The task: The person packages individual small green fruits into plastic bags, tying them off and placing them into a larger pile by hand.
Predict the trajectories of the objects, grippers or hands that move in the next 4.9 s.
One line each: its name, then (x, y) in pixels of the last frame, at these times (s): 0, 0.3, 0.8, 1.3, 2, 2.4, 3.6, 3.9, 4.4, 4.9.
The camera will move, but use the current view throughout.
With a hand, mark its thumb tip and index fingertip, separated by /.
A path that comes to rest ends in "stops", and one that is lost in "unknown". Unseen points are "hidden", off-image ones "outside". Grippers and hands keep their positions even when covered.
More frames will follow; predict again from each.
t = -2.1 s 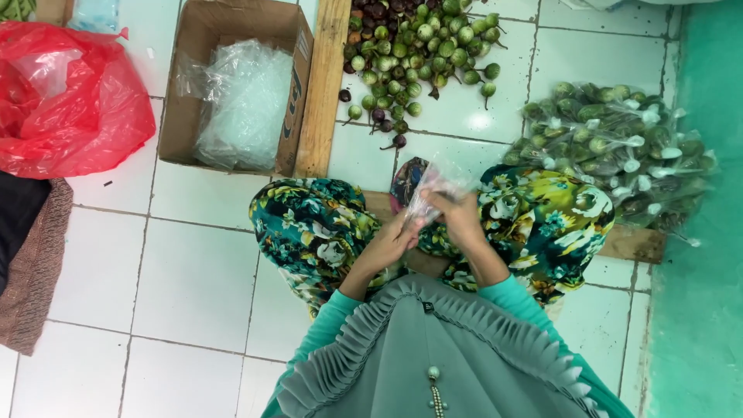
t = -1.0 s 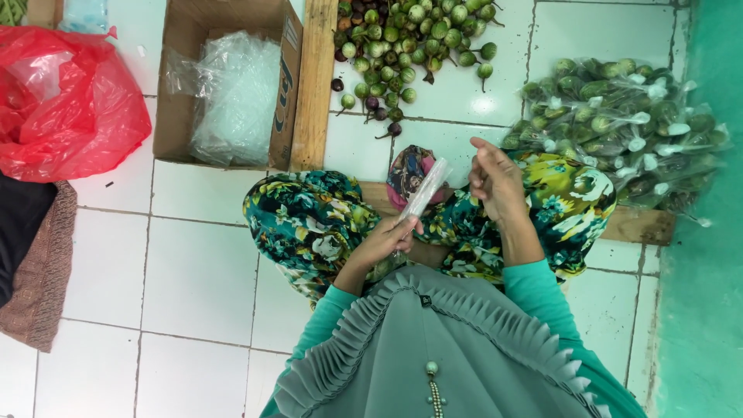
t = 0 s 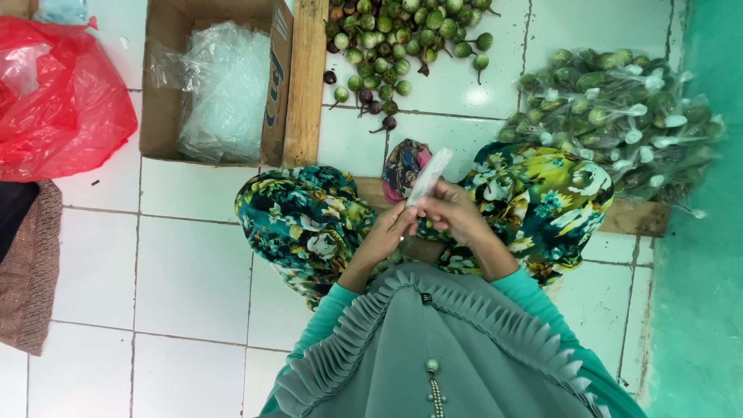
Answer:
filled clear plastic bag: (418, 197) (420, 200) (421, 205) (416, 203) (413, 214) (397, 198) (392, 200) (396, 201) (405, 200) (456, 172)
left hand: (414, 207)/(422, 219) (416, 212)/(422, 225) (417, 213)/(423, 214) (407, 209)/(410, 228) (409, 214)/(418, 202) (389, 178)/(398, 169) (395, 194)/(393, 189) (398, 202)/(398, 192) (403, 207)/(405, 187) (456, 162)/(456, 157)
right hand: (419, 199)/(417, 191) (436, 169)/(437, 177) (429, 189)/(429, 190) (463, 171)/(458, 155) (416, 198)/(416, 203) (404, 180)/(399, 185) (403, 195)/(401, 168) (397, 194)/(396, 181) (407, 191)/(402, 185) (458, 159)/(454, 149)

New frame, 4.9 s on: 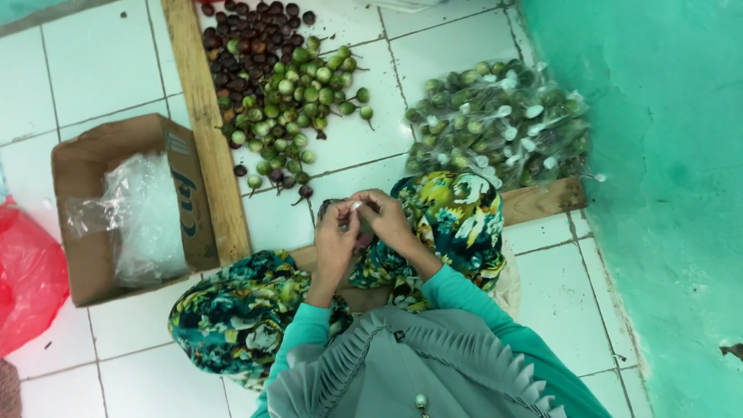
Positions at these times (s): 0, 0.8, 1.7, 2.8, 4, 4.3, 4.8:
filled clear plastic bag: (358, 218) (516, 133) hidden hidden hidden hidden hidden
pink patterned cloth: (332, 214) (332, 214) (334, 227) (231, 221) (338, 223) (354, 225) (351, 219)
left hand: (352, 211)/(351, 207) (491, 159)/(488, 152) (326, 238)/(327, 236) (225, 224)/(219, 214) (155, 260)/(161, 248) (116, 238)/(92, 229) (220, 245)/(222, 238)
right hand: (356, 206)/(349, 199) (514, 139)/(527, 118) (335, 242)/(328, 227) (233, 201)/(237, 194) (316, 198)/(342, 204) (347, 203)/(371, 213) (345, 242)/(344, 219)

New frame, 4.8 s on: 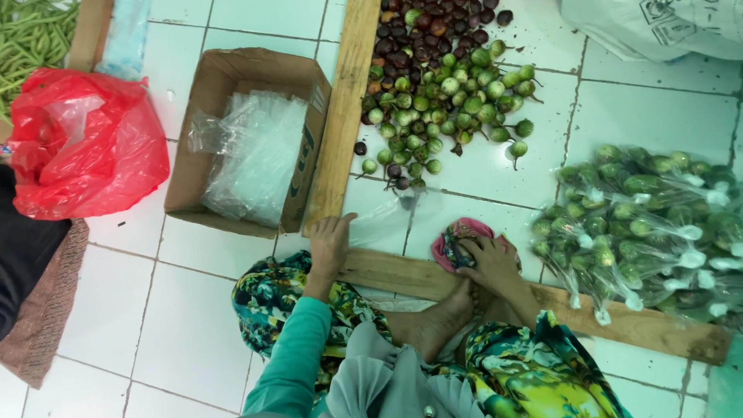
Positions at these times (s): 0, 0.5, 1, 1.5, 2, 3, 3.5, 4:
pink patterned cloth: (467, 245) (484, 241) (535, 261) (596, 233) (440, 226) (438, 238) (445, 248) (469, 254)
small green fruit: (524, 128) (524, 128) (526, 147) (530, 172) (493, 197) (426, 244) (437, 261) (421, 257)
left hand: (348, 220)/(354, 214) (439, 179)/(452, 167) (513, 138)/(522, 127) (533, 184)/(526, 141) (424, 238)/(430, 237) (417, 235)/(420, 233) (436, 256)/(425, 247) (418, 242)/(417, 246)
right hand: (456, 268)/(463, 243) (493, 241)/(489, 239) (545, 261)/(534, 264) (620, 241)/(611, 249) (432, 247)/(428, 231) (430, 237)/(437, 228) (439, 241)/(444, 242) (425, 242)/(419, 251)

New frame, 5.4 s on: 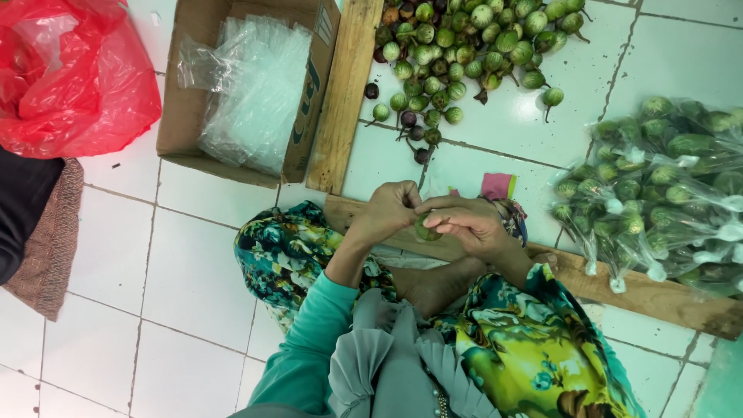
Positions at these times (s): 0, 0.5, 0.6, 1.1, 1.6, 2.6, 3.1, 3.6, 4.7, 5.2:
pink patterned cloth: (502, 203) (502, 203) (502, 203) (502, 203) (477, 211) (490, 207) (495, 208) (491, 206) (537, 203) (455, 190)
clear plastic bag: (420, 232) (425, 232) (424, 230) (424, 227) (368, 174) (322, 172) stops
small green fruit: (426, 229) (444, 209) (433, 210) (415, 199) (397, 188) (374, 170) stops
small green fruit: (553, 96) (553, 96) (553, 96) (553, 96) (553, 96) (553, 96) (505, 89) (448, 81) (511, 132) (480, 171)
left hand: (429, 214)/(419, 211) (424, 206)/(421, 207) (425, 201)/(425, 201) (429, 201)/(427, 200) (330, 153)/(329, 153) (544, 112)/(557, 96) (522, 113)/(535, 99) (447, 90)/(451, 64) (509, 120)/(511, 117) (446, 202)/(457, 197)
right hand: (435, 224)/(425, 222) (456, 197)/(445, 196) (437, 206)/(433, 199) (430, 216)/(428, 208) (467, 207)/(469, 196) (490, 217)/(482, 205) (492, 216)/(486, 204) (495, 217)/(490, 204) (549, 209)/(546, 193) (451, 200)/(451, 174)

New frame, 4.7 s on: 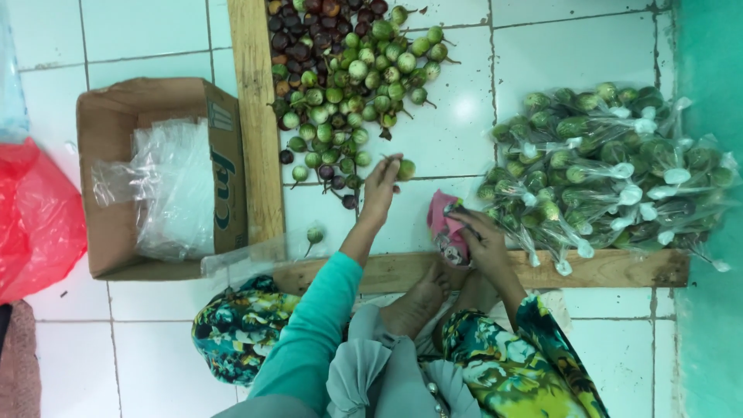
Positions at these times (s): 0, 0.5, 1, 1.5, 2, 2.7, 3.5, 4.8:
pink patterned cloth: (448, 226) (362, 242) (358, 245) (416, 229) (404, 153) (452, 132) (355, 173) (362, 157)
small green fruit: (404, 170) (387, 213) (370, 260) (359, 256) (356, 261) (341, 265) (349, 259) (340, 254)
left hand: (396, 161)/(402, 155) (364, 252)/(377, 242) (364, 247)/(359, 231) (350, 246)/(360, 233) (349, 250)/(360, 243) (332, 255)/(346, 248) (341, 249)/(353, 243) (331, 246)/(346, 240)
right hand: (462, 228)/(453, 215) (362, 252)/(359, 225) (359, 235)/(358, 235) (420, 222)/(447, 190) (417, 154)/(431, 126) (452, 136)/(468, 117) (365, 172)/(368, 150) (369, 168)/(373, 146)

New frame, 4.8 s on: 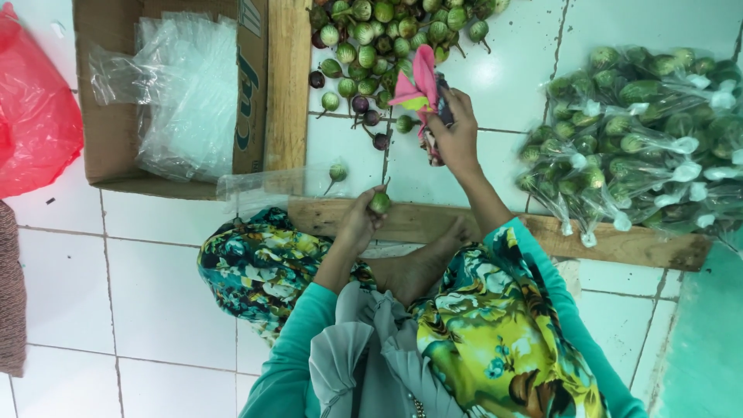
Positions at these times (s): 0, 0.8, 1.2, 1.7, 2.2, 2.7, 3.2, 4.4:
pink patterned cloth: (423, 98) (388, 155) (453, 158) (386, 179) (400, 184) (355, 183) (385, 193) (451, 186)
small green fruit: (378, 202) (403, 195) (399, 192) (362, 189) (351, 188) hidden hidden (384, 201)
left hand: (372, 192)/(385, 188) (400, 180)/(405, 177) (387, 177)/(406, 168) (349, 178)/(366, 170) (336, 176)/(355, 170) (379, 178)/(389, 172) (413, 193)/(419, 204) (245, 200)/(228, 192)
right hand: (426, 112)/(436, 88) (409, 188)/(399, 171) (477, 141)/(471, 149) (391, 188)/(378, 173) (407, 175)/(398, 163) (369, 202)/(360, 187) (401, 191)/(391, 185) (397, 185)/(392, 187)

